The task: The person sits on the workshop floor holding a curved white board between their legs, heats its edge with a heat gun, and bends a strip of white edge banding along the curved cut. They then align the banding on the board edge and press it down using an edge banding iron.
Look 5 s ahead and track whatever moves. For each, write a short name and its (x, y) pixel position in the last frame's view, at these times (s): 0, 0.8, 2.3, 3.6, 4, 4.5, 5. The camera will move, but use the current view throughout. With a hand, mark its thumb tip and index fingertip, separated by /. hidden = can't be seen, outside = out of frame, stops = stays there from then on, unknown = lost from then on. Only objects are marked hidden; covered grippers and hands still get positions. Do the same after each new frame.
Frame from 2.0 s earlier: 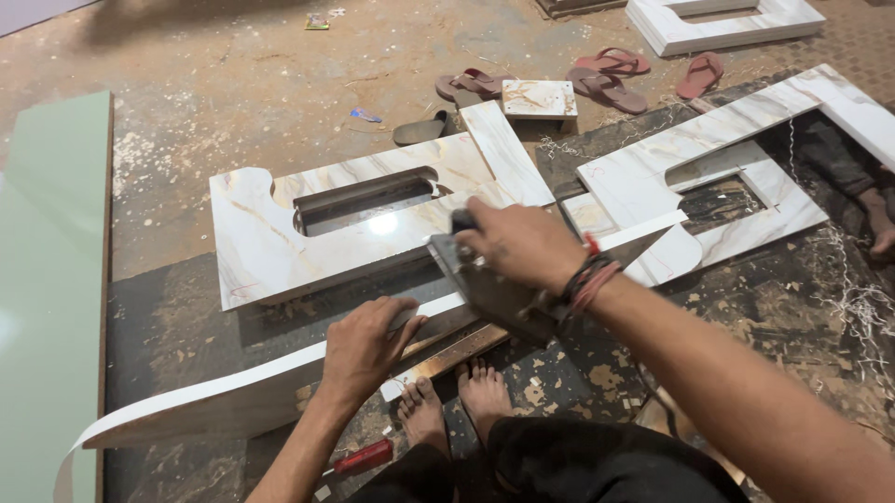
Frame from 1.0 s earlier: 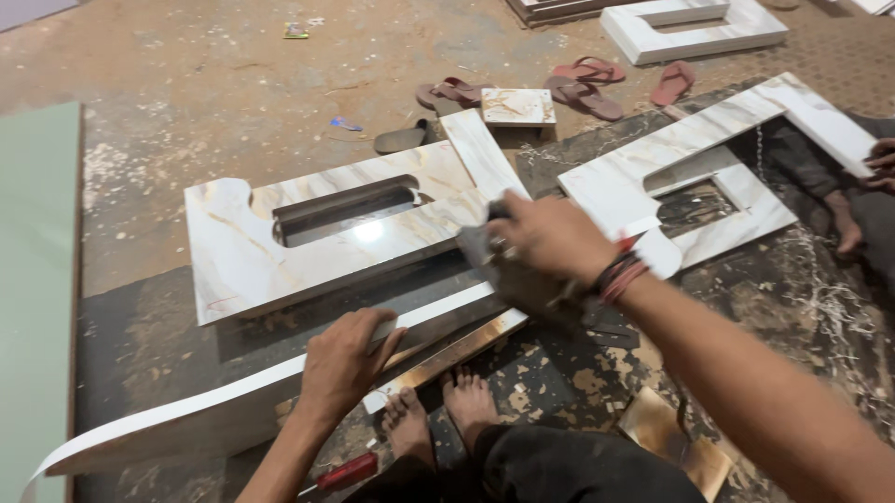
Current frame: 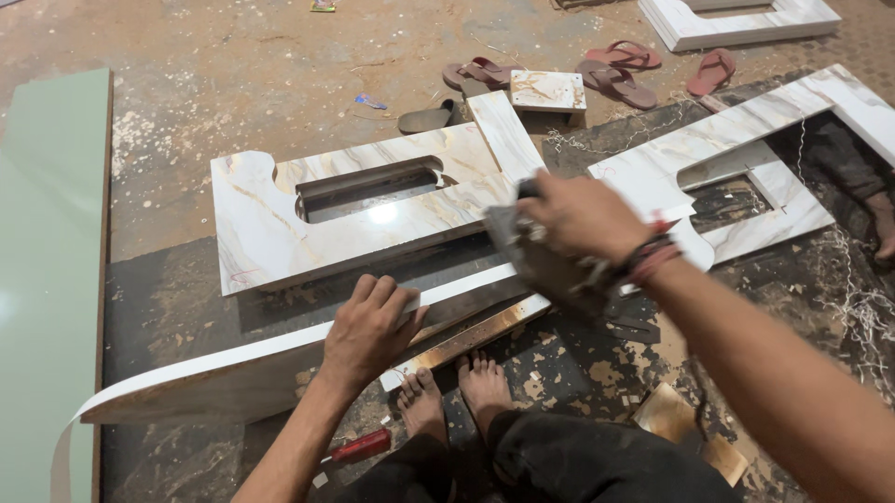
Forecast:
dark metal clothes iron: (551, 261) (702, 216) (685, 392) stops
left hand: (423, 312)/(408, 300) (413, 320)/(404, 298) (456, 303)/(442, 292) (440, 316)/(411, 302) (431, 319)/(403, 302) (428, 327)/(392, 312) (419, 328)/(387, 315)
right hand: (525, 214)/(531, 202) (684, 156)/(703, 154) (608, 252)/(608, 235) (607, 195)/(603, 200) (431, 302)/(413, 262) (570, 210)/(572, 173) (527, 250)/(514, 240)

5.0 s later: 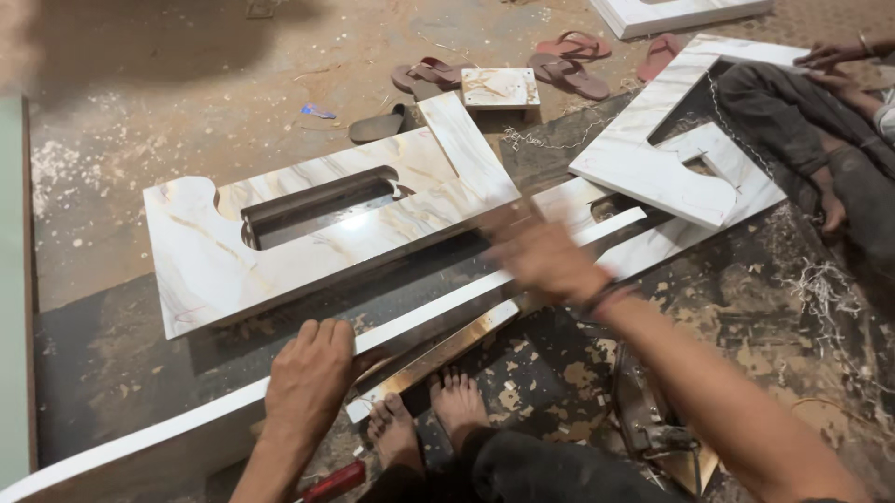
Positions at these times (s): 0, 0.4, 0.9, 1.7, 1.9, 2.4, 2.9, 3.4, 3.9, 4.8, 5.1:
long curved board with white edge banding: (343, 366) (334, 369) (339, 361) (338, 365) (334, 363) (343, 365) (343, 365) (340, 372) (343, 363) (446, 294) (490, 291)
left hand: (377, 358)/(341, 348) (374, 356)/(341, 349) (377, 354)/(343, 340) (381, 356)/(347, 341) (381, 356)/(349, 338) (391, 352)/(350, 349) (393, 351)/(349, 346) (376, 355)/(345, 341) (377, 357)/(349, 338) (273, 389)/(230, 376) (335, 370)/(300, 351)
right hand: (484, 262)/(471, 251) (620, 160)/(592, 172) (629, 203)/(629, 217) (630, 210)/(622, 212) (645, 220)/(636, 211) (482, 250)/(474, 203) (528, 224)/(517, 190) (370, 330)/(344, 294) (593, 176)/(596, 162) (604, 232)/(597, 207) (643, 238)/(637, 213)

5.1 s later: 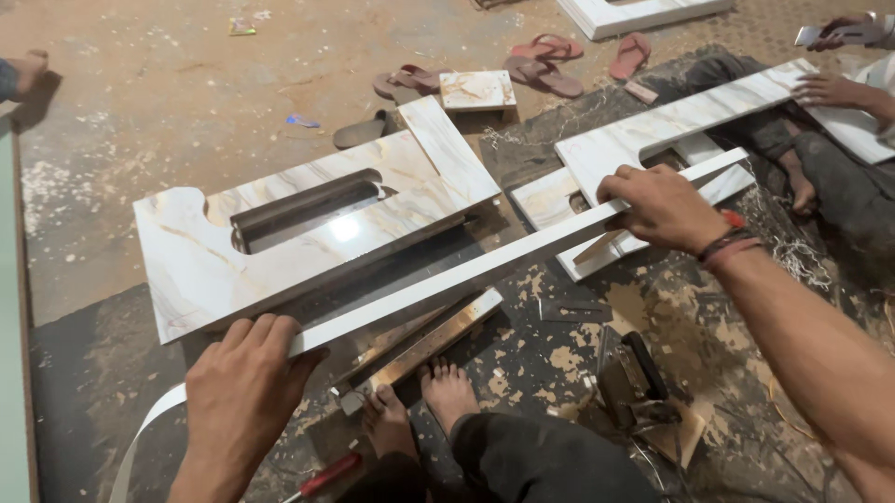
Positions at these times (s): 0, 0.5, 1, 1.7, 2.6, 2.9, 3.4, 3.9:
long curved board with white edge banding: (468, 277) (514, 279) (501, 279) (509, 282) (474, 283) (483, 294) (519, 280) (532, 274)
left hand: (322, 357)/(288, 340) (368, 339)/(340, 322) (376, 331)/(352, 314) (323, 365)/(303, 347) (251, 376)/(230, 363) (262, 358)/(247, 340) (329, 339)/(313, 321) (294, 340)/(295, 310)
right hand: (613, 222)/(605, 199) (656, 234)/(647, 211) (521, 280)/(514, 250) (519, 276)/(512, 256) (447, 298)/(442, 272) (471, 295)/(466, 278) (522, 283)/(522, 258) (502, 290)/(498, 255)

